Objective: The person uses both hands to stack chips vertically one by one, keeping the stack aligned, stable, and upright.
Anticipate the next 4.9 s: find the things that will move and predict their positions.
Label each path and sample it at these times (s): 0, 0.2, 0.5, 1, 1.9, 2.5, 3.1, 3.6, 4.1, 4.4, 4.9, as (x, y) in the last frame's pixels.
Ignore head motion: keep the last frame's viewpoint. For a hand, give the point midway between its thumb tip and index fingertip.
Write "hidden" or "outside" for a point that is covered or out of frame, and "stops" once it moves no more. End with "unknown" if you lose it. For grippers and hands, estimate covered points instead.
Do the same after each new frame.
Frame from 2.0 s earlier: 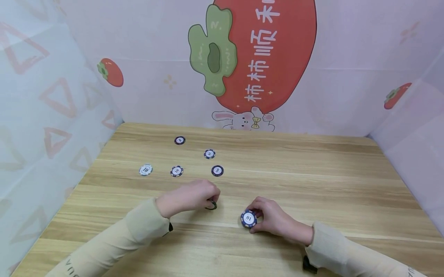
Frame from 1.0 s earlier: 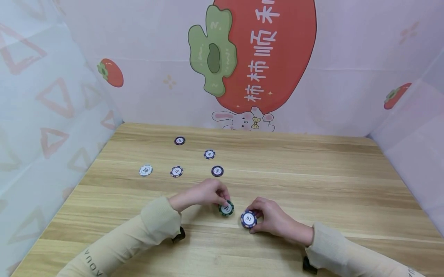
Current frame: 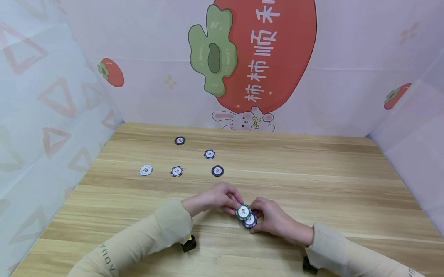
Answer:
green 20 poker chip: (243, 212) (246, 213) (248, 216) stops
left hand: (238, 208) (241, 210) (244, 212) (244, 214) (244, 213) (239, 203) (226, 181) (219, 172) (216, 173) stops

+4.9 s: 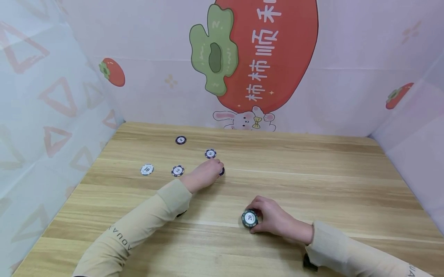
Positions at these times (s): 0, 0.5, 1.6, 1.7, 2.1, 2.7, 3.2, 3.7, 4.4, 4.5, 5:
dark purple poker chip: (221, 171) (222, 171) (222, 175) (223, 176) (230, 185) (239, 200) (245, 208) (249, 213) (250, 218) stops
left hand: (216, 173) (217, 171) (220, 176) (220, 176) (228, 186) (239, 199) (242, 204) (246, 209) (247, 214) stops

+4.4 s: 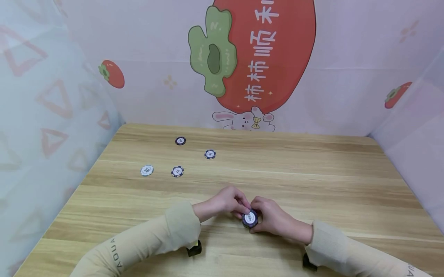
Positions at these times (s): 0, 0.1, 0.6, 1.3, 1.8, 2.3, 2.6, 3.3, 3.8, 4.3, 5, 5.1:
navy striped 10 poker chip: (178, 172) (178, 172) (178, 172) (178, 172) (178, 172) (178, 172) (178, 172) (178, 172) (179, 171) (180, 172) (189, 178) (193, 181)
left hand: (246, 214) (246, 214) (246, 213) (245, 210) (233, 204) (209, 188) (198, 179) (178, 172) (176, 172) (175, 171) (185, 176) (188, 178)

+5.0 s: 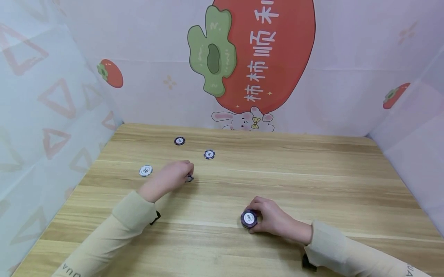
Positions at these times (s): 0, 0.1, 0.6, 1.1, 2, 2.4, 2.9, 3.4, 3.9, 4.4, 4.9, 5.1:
navy striped 10 poker chip: (189, 178) (192, 181) (209, 191) (224, 205) (242, 213) (246, 215) (249, 217) stops
left hand: (184, 176) (187, 178) (202, 189) (222, 204) (238, 209) (240, 212) (244, 214) (243, 214) (240, 208) (226, 199) (202, 182) (191, 177)

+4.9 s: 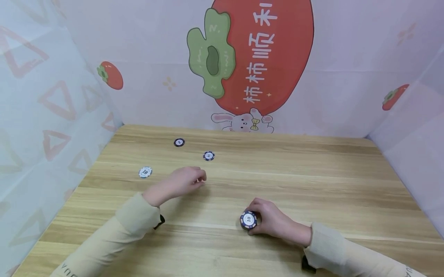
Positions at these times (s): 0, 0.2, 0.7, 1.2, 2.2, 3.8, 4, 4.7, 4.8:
white 10 poker chip: (145, 172) (145, 172) hidden hidden (149, 171) (160, 178) (167, 181) (189, 191) (192, 191)
left hand: (201, 184) (190, 178) (169, 168) (153, 166) (142, 173) (154, 178) (160, 181) (184, 191) (187, 193)

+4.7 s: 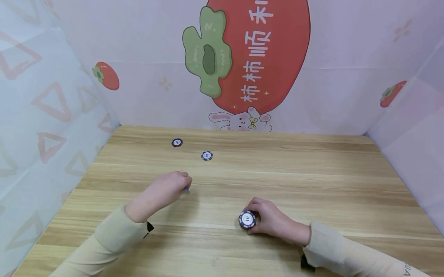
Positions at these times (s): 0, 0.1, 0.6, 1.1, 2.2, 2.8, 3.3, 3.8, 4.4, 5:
white 10 poker chip: (186, 191) (189, 192) (204, 200) (213, 205) (231, 208) (239, 211) (244, 215) stops
left hand: (182, 192) (184, 193) (200, 202) (210, 204) (227, 206) (234, 208) (240, 211) (242, 213) (242, 214) (239, 204)

